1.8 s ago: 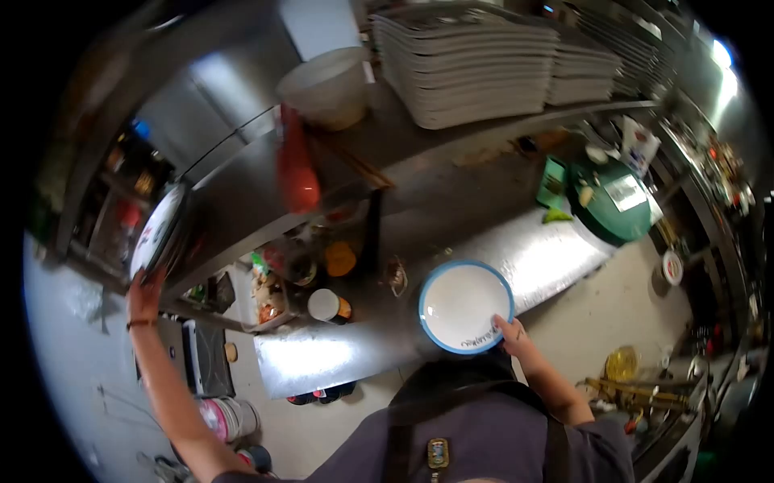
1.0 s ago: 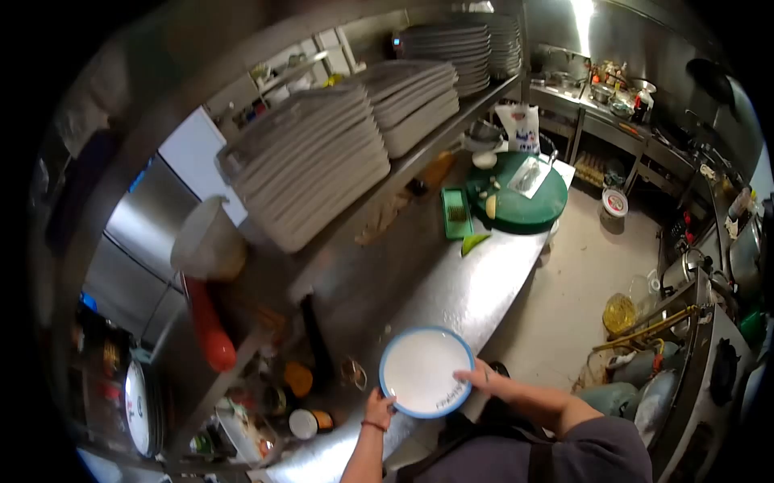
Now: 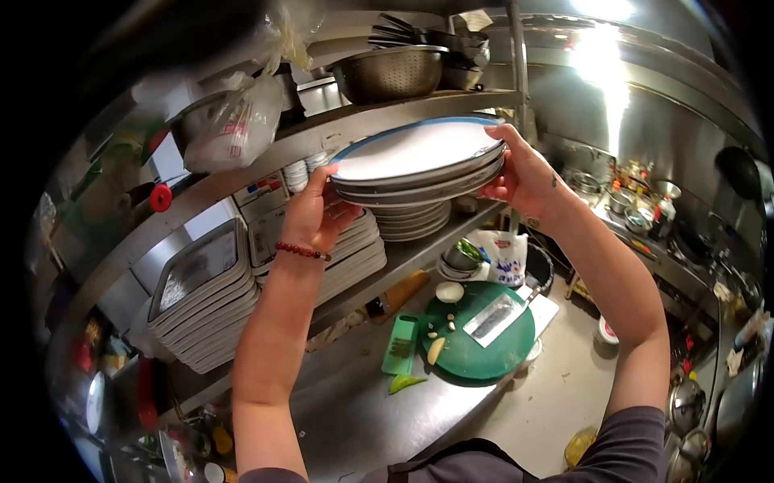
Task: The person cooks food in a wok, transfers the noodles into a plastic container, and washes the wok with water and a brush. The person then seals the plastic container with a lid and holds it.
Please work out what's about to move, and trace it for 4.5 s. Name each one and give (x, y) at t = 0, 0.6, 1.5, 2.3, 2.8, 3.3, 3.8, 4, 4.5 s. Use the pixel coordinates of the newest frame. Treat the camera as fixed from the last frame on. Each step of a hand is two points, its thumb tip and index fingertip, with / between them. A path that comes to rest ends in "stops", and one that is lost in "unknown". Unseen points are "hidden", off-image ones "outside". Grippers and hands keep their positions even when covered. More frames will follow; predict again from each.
stack of blue-rimmed white plates: (417, 163) (411, 135) (460, 150) hidden hidden hidden hidden hidden hidden
left hand: (333, 165)/(343, 177) (356, 147)/(355, 148) (473, 294)/(480, 263) (597, 352)/(605, 340) (629, 294)/(631, 292) (677, 271)/(679, 272) (696, 252)/(697, 252) (706, 231)/(707, 230) (707, 206)/(706, 203)
right hand: (489, 132)/(475, 152) (450, 111)/(440, 130) (551, 421)/(557, 414) (632, 402)/(633, 400) (665, 339)/(662, 340) (696, 325)/(693, 327) (720, 267)/(719, 266) (718, 260)/(716, 260) (719, 225)/(718, 226)

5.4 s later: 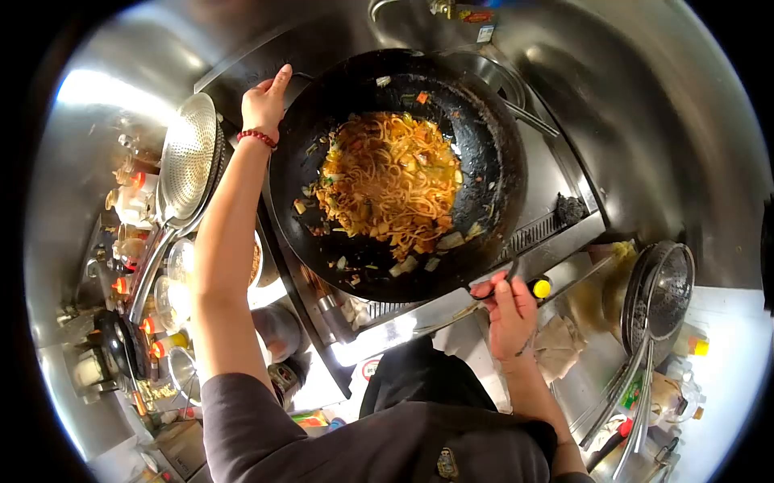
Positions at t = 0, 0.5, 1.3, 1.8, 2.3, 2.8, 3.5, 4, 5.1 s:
black two-handled wok: (398, 176) (416, 204) (333, 219) (210, 343) (229, 385) (221, 412) (146, 412) (152, 441) (136, 445)
left hand: (289, 69)/(287, 85) (281, 88)/(281, 104) (222, 168)/(227, 179) (167, 375)/(175, 376) (223, 436)/(224, 431) (237, 456)/(236, 453) (175, 445)/(176, 445) (183, 465)/(184, 464) (157, 457)/(158, 458)
right hand: (504, 283)/(493, 282) (520, 315)/(511, 308) (458, 278)/(450, 268) (241, 283)/(242, 287) (206, 292)/(209, 299) (186, 333)/(190, 338) (136, 361)/(139, 364) (144, 400)/(146, 402) (134, 411)/(136, 413)

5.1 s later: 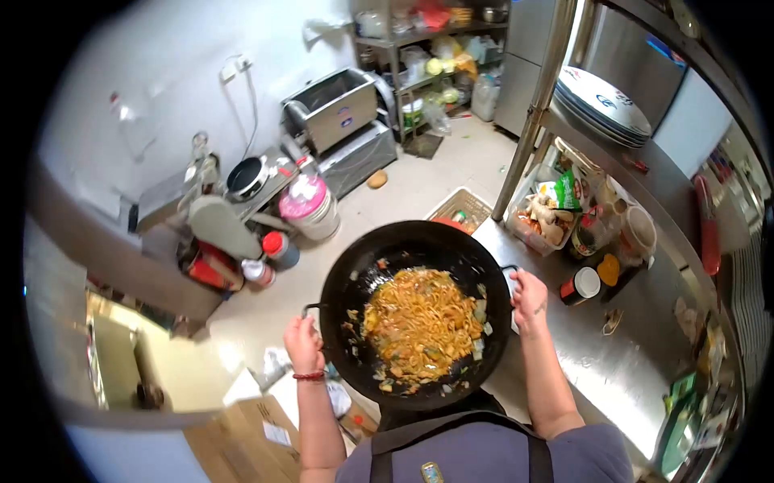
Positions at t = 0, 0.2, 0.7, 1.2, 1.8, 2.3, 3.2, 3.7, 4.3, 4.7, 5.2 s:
black two-handled wok: (415, 314) (442, 313) (517, 352) (596, 360) (600, 371) (586, 352) (631, 360) stops
left hand: (309, 317)/(307, 325) (339, 268)/(332, 273) (502, 250)/(496, 252) (633, 288)/(629, 285) (602, 295)/(597, 291) (335, 206)/(344, 206) (296, 137)/(296, 139) (355, 87)/(358, 87) (438, 36)/(439, 35) (446, 34)/(445, 32) (445, 38)/(444, 37)
right hand: (520, 270)/(515, 278) (539, 288)/(532, 296) (612, 386)/(603, 388) (675, 394)/(670, 394) (647, 393)/(640, 396) (538, 339)/(536, 332) (366, 85)/(367, 84) (404, 56)/(406, 56) (455, 32)/(459, 30) stops

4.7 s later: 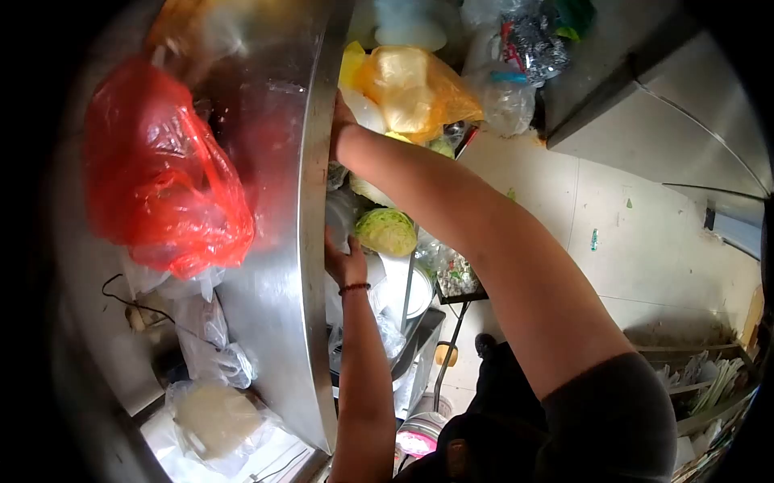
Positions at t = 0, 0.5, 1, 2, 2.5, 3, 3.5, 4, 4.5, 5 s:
clear round plastic container: hidden hidden (480, 169) outside outside outside outside outside stops
clear round plastic lid: hidden hidden (341, 213) outside outside outside outside stops
left hand: (351, 235)/(333, 225) (353, 211)/(344, 212) (357, 237)/(347, 233) outside outside outside outside outside unknown
right hand: (313, 146)/(293, 104) (328, 131)/(312, 94) (527, 175)/(522, 151) outside outside outside outside outside unknown

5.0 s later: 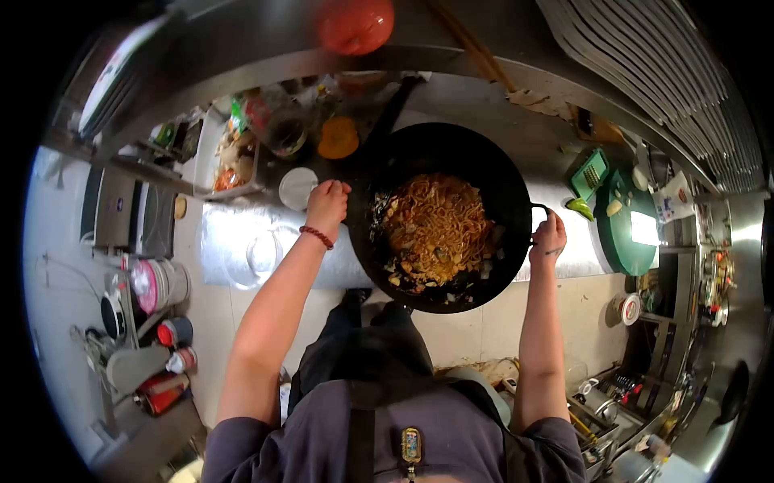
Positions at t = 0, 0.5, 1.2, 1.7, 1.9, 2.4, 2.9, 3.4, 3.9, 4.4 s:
black two-handled wok: (440, 217) (403, 311) (260, 343) (247, 339) (274, 332) (243, 341) (239, 320) stops
left hand: (342, 182)/(350, 192) (227, 344)/(231, 357) (154, 352)/(151, 360) (159, 349)/(156, 357) unknown
right hand: (551, 213)/(546, 211) (475, 249)/(480, 237) (186, 284)/(196, 272) (155, 274)/(165, 264) (149, 271)/(160, 260) (149, 276)/(156, 263) (141, 244)/(146, 230) (137, 249)/(140, 233) (129, 257)/(134, 243) (130, 248)/(133, 234)

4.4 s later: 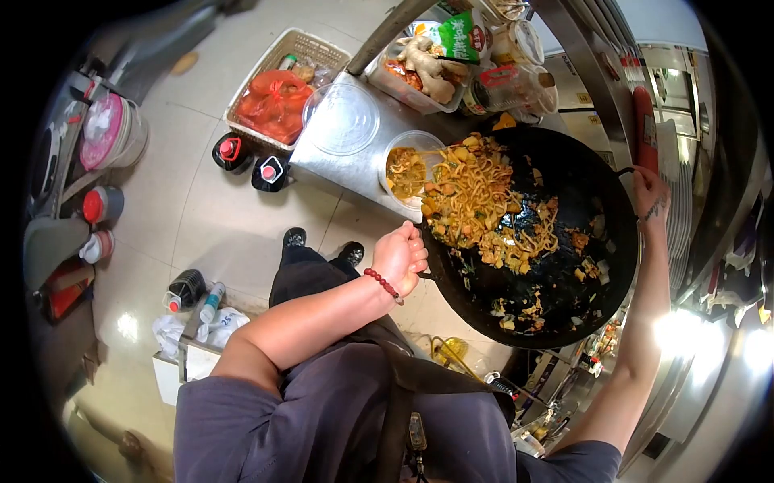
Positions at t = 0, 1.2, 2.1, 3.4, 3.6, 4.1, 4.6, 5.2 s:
black two-handled wok: (530, 237) (523, 228) (527, 221) (524, 215) (524, 215) (522, 220) (527, 221) (543, 232)
left hand: (409, 223)/(413, 236) (404, 212)/(408, 225) (407, 208)/(410, 220) (404, 207)/(407, 219) (402, 208)/(405, 219) (401, 196)/(405, 205) (397, 191)/(402, 199) (428, 214)/(417, 201)
right hand: (638, 171)/(639, 166) (640, 172)/(638, 167) (643, 165)/(643, 158) (641, 149)/(641, 141) (638, 141)/(639, 132) (644, 159)/(645, 151) (646, 143)/(644, 140) (653, 161)/(647, 161)

